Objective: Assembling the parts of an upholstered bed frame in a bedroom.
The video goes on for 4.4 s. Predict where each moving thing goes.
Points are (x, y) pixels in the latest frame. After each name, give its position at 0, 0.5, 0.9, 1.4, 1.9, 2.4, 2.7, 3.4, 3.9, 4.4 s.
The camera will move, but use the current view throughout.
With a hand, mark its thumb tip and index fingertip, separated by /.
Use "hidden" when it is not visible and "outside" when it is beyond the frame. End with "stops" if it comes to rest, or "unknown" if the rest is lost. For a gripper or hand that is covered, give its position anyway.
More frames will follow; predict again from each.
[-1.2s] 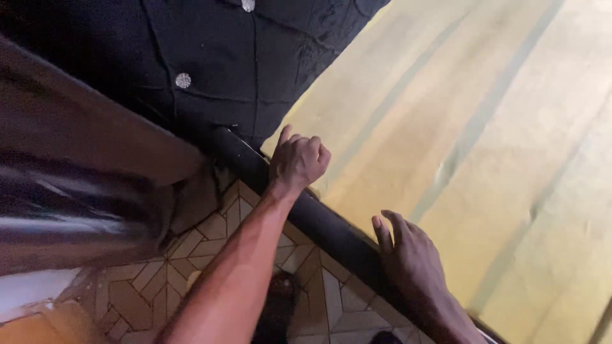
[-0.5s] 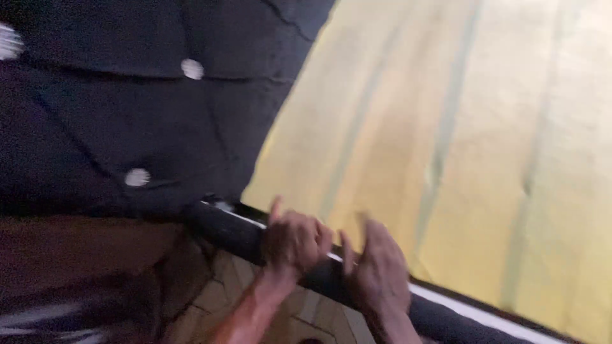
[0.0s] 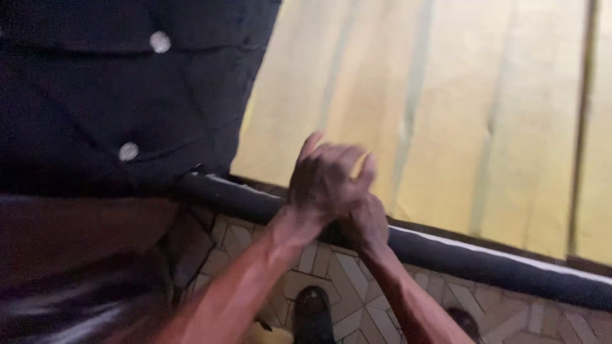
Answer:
yellow fabric-covered slat panel: (598, 134) (598, 134) (598, 134) (598, 134) outside outside outside stops
left hand: (368, 164)/(358, 161) (386, 211)/(369, 220) (600, 329)/(527, 304) outside outside outside outside unknown
right hand: (342, 194)/(348, 189) (563, 248)/(547, 242) outside outside outside outside outside unknown

